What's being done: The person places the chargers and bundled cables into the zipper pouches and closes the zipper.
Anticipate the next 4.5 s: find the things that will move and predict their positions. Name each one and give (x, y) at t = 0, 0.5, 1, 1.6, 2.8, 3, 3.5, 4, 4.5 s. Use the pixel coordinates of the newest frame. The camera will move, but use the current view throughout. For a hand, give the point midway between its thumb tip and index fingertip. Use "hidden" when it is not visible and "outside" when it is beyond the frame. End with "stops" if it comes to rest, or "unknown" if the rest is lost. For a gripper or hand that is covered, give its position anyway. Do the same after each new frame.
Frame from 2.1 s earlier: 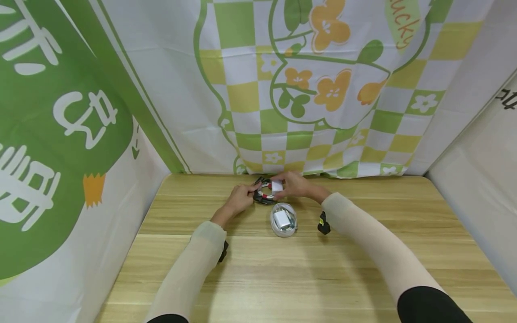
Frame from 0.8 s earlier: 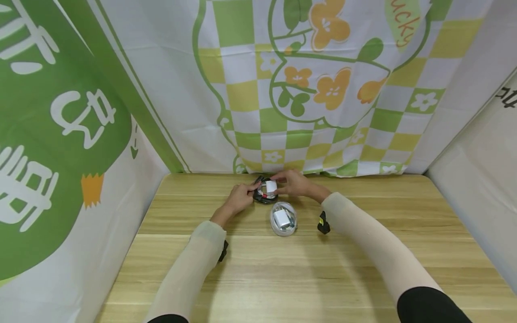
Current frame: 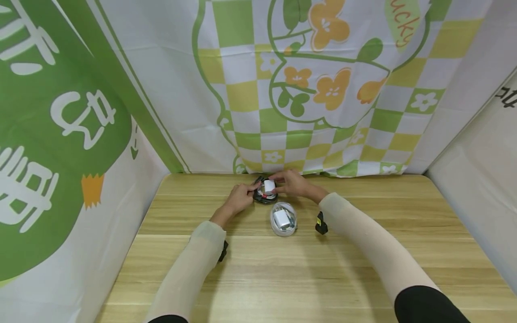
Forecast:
black round zipper pouch: (266, 191) (265, 191) (266, 191) (266, 191) (268, 191) (267, 192) (269, 191) (272, 190) (277, 190)
left hand: (250, 186) (250, 186) (252, 183) (254, 176) (258, 183) (259, 183) (259, 185) (260, 186) (265, 187)
right hand: (263, 185) (262, 186) (262, 186) (264, 185) (265, 189) (265, 188) (267, 186) (269, 183) (274, 181)

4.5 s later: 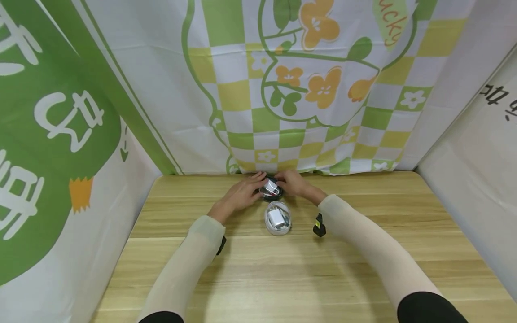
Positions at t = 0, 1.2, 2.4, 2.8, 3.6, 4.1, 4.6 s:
left hand: (259, 186) (261, 188) (269, 186) stops
right hand: (268, 181) (277, 180) (281, 195) stops

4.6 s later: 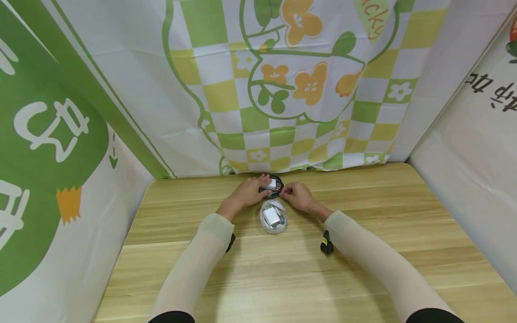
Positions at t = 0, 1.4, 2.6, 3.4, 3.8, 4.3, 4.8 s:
right hand: (273, 195) (279, 184) (272, 195) (275, 192) (276, 185) (275, 183) (274, 188)

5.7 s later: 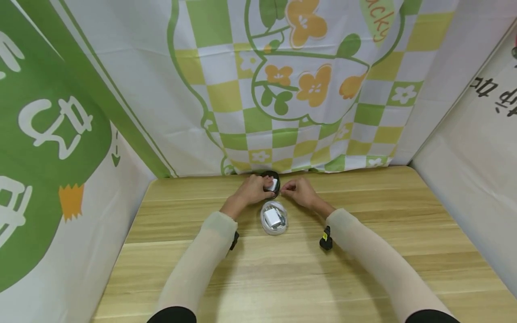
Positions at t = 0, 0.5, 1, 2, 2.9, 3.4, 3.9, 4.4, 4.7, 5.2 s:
right hand: (274, 192) (275, 190) (276, 183) (278, 190) (278, 193) (283, 188) (283, 186) (283, 188) (282, 190) (279, 193)

